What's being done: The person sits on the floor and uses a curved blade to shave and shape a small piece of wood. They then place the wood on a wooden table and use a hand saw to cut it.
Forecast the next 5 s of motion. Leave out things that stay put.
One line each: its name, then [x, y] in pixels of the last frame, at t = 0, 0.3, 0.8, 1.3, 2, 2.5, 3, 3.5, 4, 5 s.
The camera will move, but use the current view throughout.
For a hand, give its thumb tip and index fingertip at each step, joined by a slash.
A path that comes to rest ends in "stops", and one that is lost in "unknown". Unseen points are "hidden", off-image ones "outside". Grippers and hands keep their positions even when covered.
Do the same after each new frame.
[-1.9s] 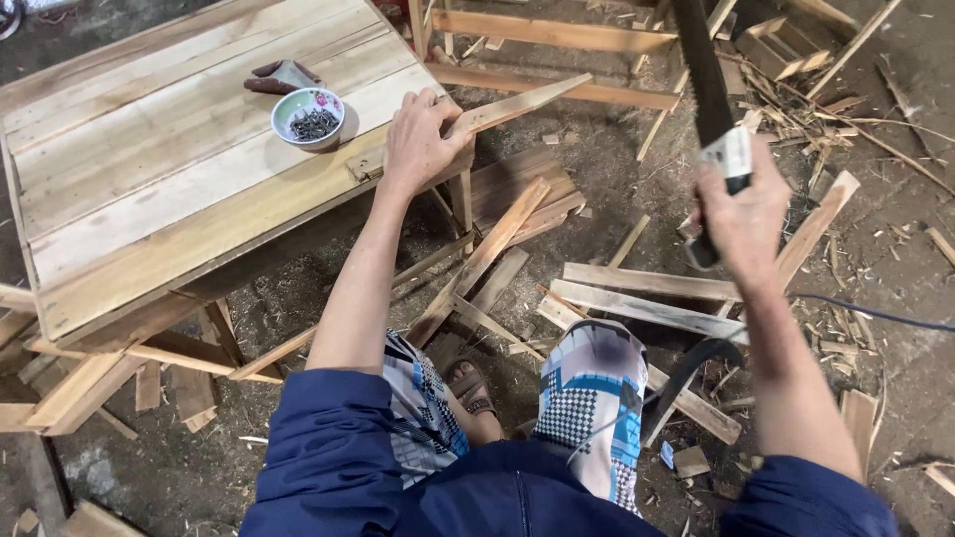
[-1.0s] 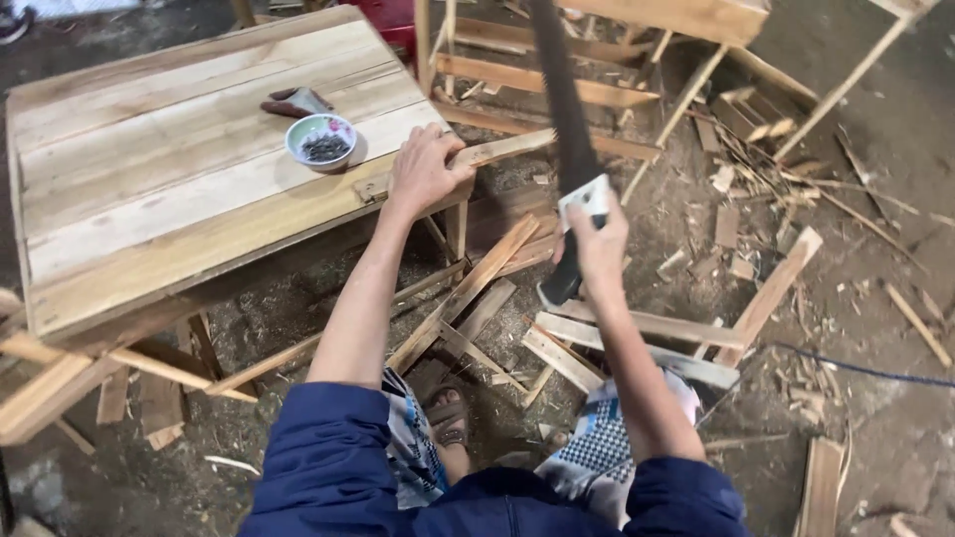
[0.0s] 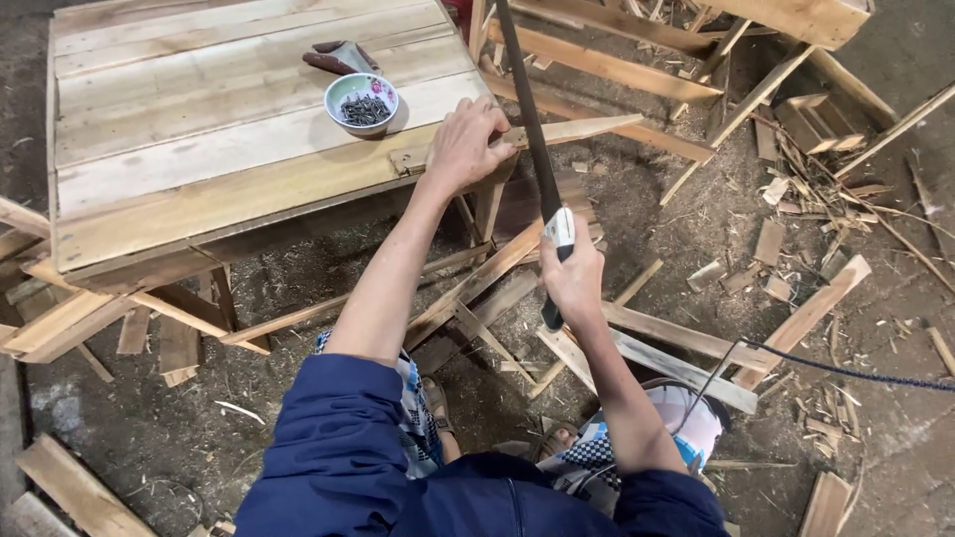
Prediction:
right hand: [547, 241]/[553, 221] [544, 244]/[555, 219] [532, 246]/[541, 233] [528, 248]/[539, 231] [527, 250]/[538, 231] [526, 250]/[537, 231] [527, 250]/[538, 231] [524, 245]/[535, 227] [533, 242]/[545, 227] [544, 244]/[550, 240]

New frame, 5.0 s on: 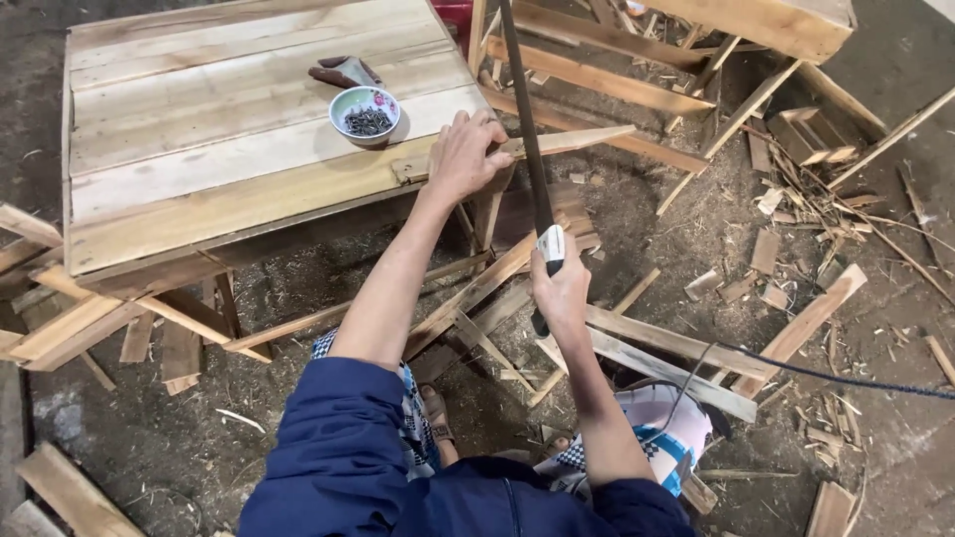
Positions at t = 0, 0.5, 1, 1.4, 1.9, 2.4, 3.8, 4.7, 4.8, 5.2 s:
right hand: [540, 247]/[547, 242] [530, 252]/[537, 245] [532, 250]/[538, 240] [530, 253]/[538, 245] [536, 255]/[539, 246] [533, 257]/[539, 243] [539, 258]/[553, 209] [541, 246]/[556, 199] [540, 236]/[555, 190] [549, 259]/[572, 215]

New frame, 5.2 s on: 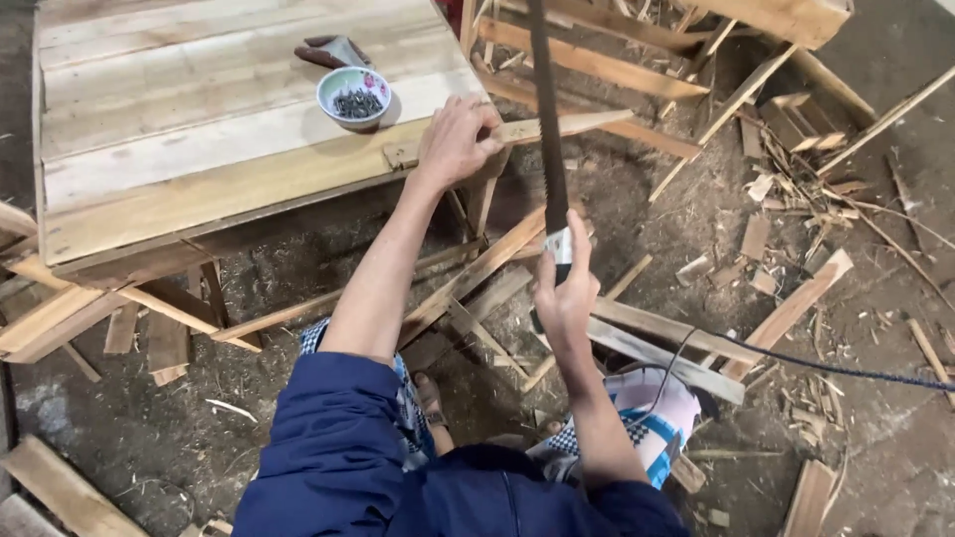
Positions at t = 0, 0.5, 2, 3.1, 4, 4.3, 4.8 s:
hand saw with black and white handle: [554, 167] [537, 176] [535, 179] [567, 175] [545, 184] [538, 168] [548, 179]
left hand: [499, 145]/[489, 143] [499, 146]/[491, 139] [492, 143]/[491, 137] [505, 140]/[520, 128] [506, 143]/[494, 135] [508, 142]/[493, 139] [507, 144]/[506, 130]
right hand: [546, 260]/[572, 217] [539, 262]/[559, 220] [536, 276]/[553, 234] [551, 264]/[586, 228] [558, 268]/[570, 217] [553, 256]/[565, 199] [562, 270]/[575, 221]

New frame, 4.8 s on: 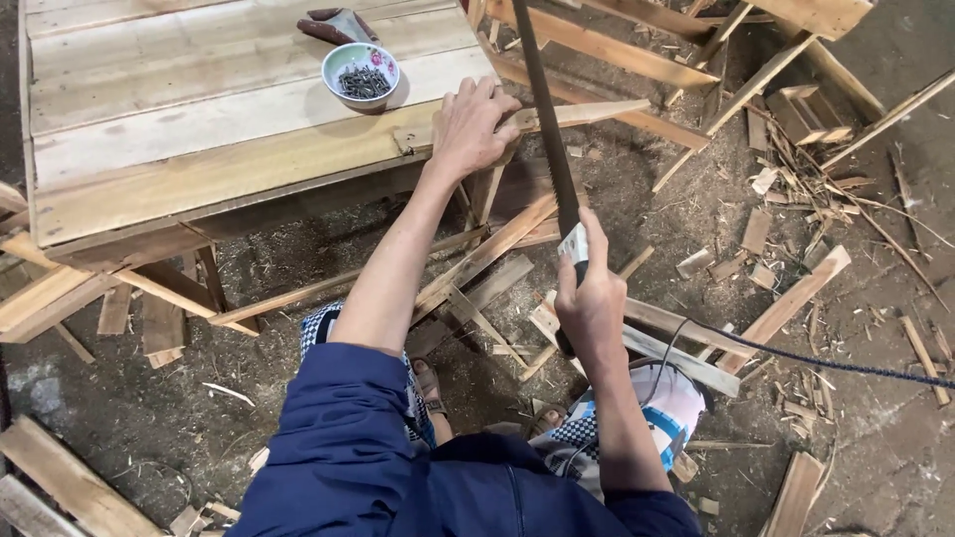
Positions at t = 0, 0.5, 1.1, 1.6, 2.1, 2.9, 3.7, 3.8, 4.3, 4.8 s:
right hand: [569, 259]/[585, 209] [570, 267]/[587, 217] [571, 269]/[590, 222] [568, 264]/[583, 213] [560, 261]/[579, 210] [555, 244]/[570, 193] [546, 236]/[562, 182] [553, 251]/[568, 197] [547, 248]/[566, 196] [549, 228]/[567, 173]

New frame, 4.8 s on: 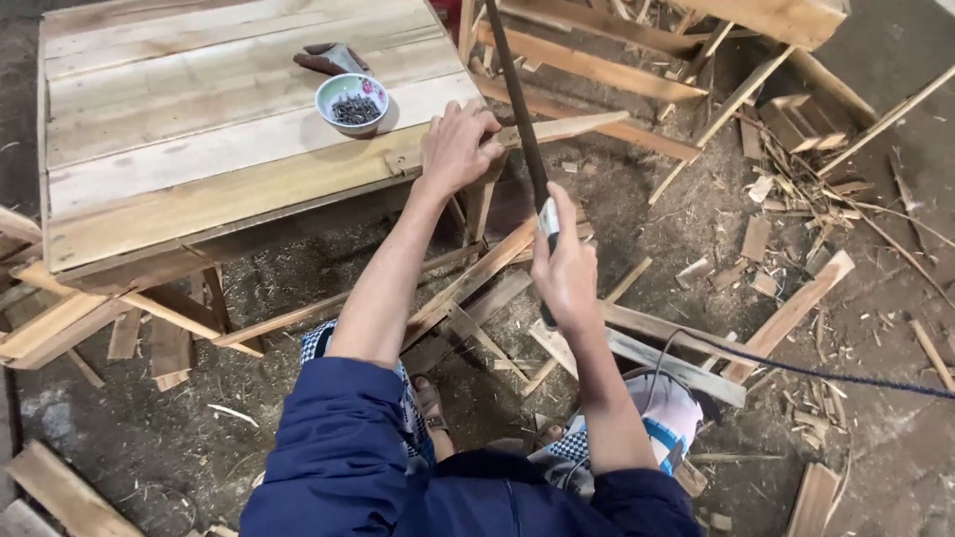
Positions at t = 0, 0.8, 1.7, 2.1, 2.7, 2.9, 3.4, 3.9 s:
hand saw with black and white handle: [533, 155] [533, 154] [530, 149] [539, 150] [539, 177] [534, 156] [536, 150] [527, 133]
right hand: [535, 232]/[549, 178] [539, 236]/[552, 184] [534, 232]/[550, 183] [543, 234]/[565, 186] [547, 270]/[566, 220] [543, 238]/[556, 187] [542, 239]/[558, 191] [525, 200]/[543, 150]

